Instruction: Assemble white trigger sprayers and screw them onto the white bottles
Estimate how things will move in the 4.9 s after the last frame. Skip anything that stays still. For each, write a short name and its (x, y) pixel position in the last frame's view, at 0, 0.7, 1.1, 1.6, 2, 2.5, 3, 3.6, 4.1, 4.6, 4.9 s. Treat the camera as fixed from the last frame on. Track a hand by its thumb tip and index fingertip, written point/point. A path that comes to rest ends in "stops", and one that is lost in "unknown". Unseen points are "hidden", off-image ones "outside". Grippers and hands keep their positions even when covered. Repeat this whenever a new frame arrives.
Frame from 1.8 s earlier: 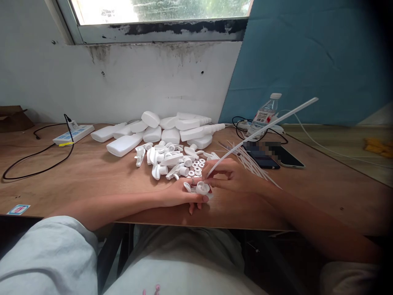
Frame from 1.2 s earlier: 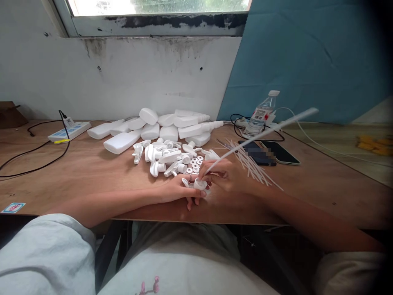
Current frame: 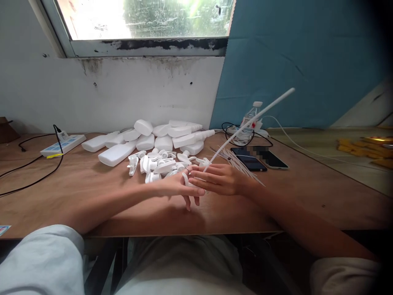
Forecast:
white trigger sprayer head: (194, 182) (203, 182) (214, 203) (212, 216) (223, 161) (240, 65) (218, 91) (188, 135) (164, 132) (171, 131) (173, 133)
thin white dip tube: (246, 125) (241, 110) (213, 132) (196, 143) hidden hidden hidden hidden hidden hidden hidden
white plastic spray bottle: (181, 131) (183, 131) (197, 112) (175, 101) (170, 101) (184, 129) (187, 169) (166, 195) (169, 192) stops
left hand: (203, 193)/(206, 175) (200, 139)/(201, 136) (196, 122)/(196, 109) (173, 112)/(178, 101) (168, 114)/(175, 104) (185, 133)/(187, 118) (181, 157)/(184, 148) (195, 138)/(200, 125) (162, 135)/(166, 133) (186, 136)/(196, 127) (188, 139)/(191, 132)
right hand: (202, 183)/(191, 183) (209, 176)/(201, 174) (213, 189)/(208, 188) (211, 204)/(202, 198) unknown

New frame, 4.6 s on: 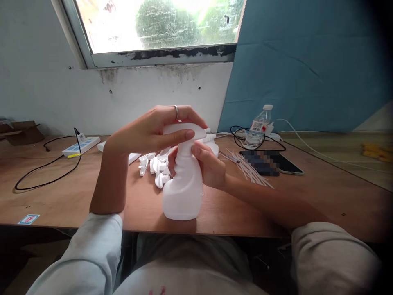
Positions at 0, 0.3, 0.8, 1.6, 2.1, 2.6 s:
white plastic spray bottle: (184, 186) (184, 187) (184, 188) (184, 187) (194, 191) (183, 187)
left hand: (198, 137)/(207, 130) (200, 140)/(202, 134) (198, 140)/(204, 134) (195, 138)/(207, 136) (195, 138)/(207, 134) (191, 140)/(203, 136)
right hand: (191, 148)/(180, 155) (191, 149)/(180, 158) (185, 153)/(181, 164) (178, 158)/(177, 160) (187, 153)/(183, 161) (194, 149)/(176, 156)

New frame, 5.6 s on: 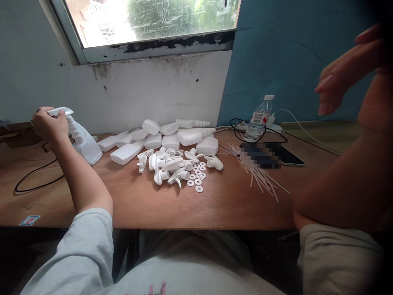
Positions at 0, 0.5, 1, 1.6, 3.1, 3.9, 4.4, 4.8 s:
white trigger sprayer head: (214, 163) (214, 163) (214, 163) (214, 163) (192, 196) (197, 197) (199, 194) (200, 194)
left hand: (66, 115)/(58, 114) (58, 113)/(43, 111) (58, 77)/(63, 76) (195, 204)/(195, 207) (195, 184)/(191, 187) (198, 192)/(191, 190) (200, 201)/(202, 186) (200, 200)/(205, 188)

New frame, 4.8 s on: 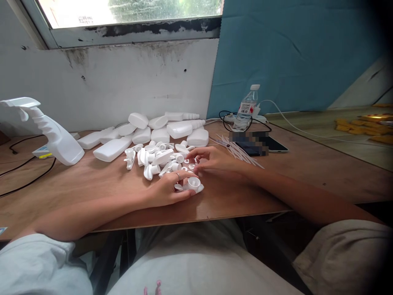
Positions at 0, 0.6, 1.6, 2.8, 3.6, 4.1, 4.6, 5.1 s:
small white ring washer: (197, 161) (193, 178) hidden hidden hidden hidden hidden hidden
left hand: (193, 192)/(197, 179) (194, 194)/(198, 188) (191, 193)/(189, 184) (181, 177)/(182, 180) (181, 180)/(183, 181) (182, 182)/(180, 186) (184, 182)/(182, 185) (184, 182)/(189, 177)
right hand: (194, 172)/(187, 162) (198, 192)/(187, 178) (197, 189)/(196, 187) (199, 184)/(195, 182) (196, 180)/(190, 170) (238, 137)/(236, 139) (235, 142)/(234, 144) (241, 131)/(238, 133)

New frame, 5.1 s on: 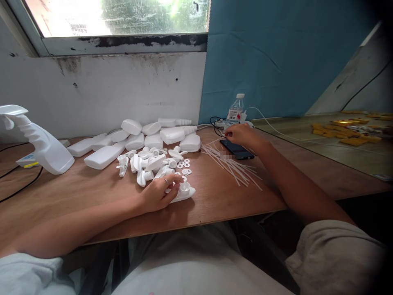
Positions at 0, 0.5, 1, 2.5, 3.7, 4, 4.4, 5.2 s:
white trigger sprayer head: (184, 192) (184, 192) (184, 191) (185, 193) (188, 197) (199, 183) (214, 160) (270, 120)
thin white dip tube: (215, 140) (216, 111) (215, 113) (200, 145) (199, 129) (199, 111) (194, 123) (204, 123)
white plastic spray bottle: (174, 134) (174, 134) (174, 134) (174, 134) (174, 134) (174, 134) (176, 133) (145, 111)
left hand: (176, 187)/(181, 182) (175, 188)/(176, 186) (177, 188)/(175, 187) (176, 189)/(176, 191) (175, 161)/(177, 168) (183, 135)/(179, 128) (180, 142)/(177, 124) (135, 126)/(139, 99)
right hand: (229, 136)/(227, 138) (227, 117)/(228, 120) (203, 149)/(203, 153) (182, 182)/(189, 186) (193, 181)/(186, 181) (196, 174)/(195, 169) (202, 155)/(201, 142) (249, 126)/(233, 126)

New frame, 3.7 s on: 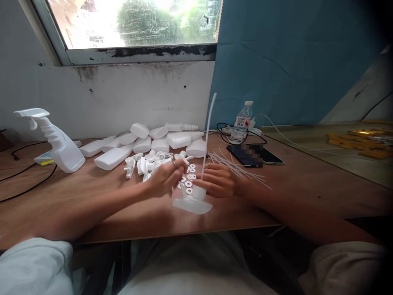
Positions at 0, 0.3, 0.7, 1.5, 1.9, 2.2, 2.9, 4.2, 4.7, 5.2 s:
white trigger sprayer head: (193, 202) (205, 190) (221, 167) (280, 130) (273, 129) (276, 119) (282, 117) (216, 82) (181, 119) (174, 114)
thin white dip tube: (207, 135) (208, 118) (202, 129) (212, 129) (209, 133) (210, 135) (212, 133) hidden hidden hidden
white plastic spray bottle: (181, 139) (181, 139) (184, 138) (155, 116) (156, 116) (156, 123) (155, 124) hidden hidden hidden
left hand: (182, 166)/(183, 173) (190, 140)/(186, 133) (186, 147)/(184, 129) (143, 130)/(149, 105) (145, 129)/(151, 104) (144, 130)/(153, 109) (143, 130)/(152, 109) (172, 169)/(194, 150) (181, 125)/(192, 109) (174, 115)/(175, 110)
right hand: (199, 187)/(192, 187) (202, 179)/(201, 175) (209, 161)/(208, 148) (258, 135)/(241, 134) (258, 134)/(235, 136) (260, 125)/(242, 129) (268, 122)/(245, 127) (200, 102)/(195, 123) (169, 133)/(169, 149) (179, 129)/(168, 134)

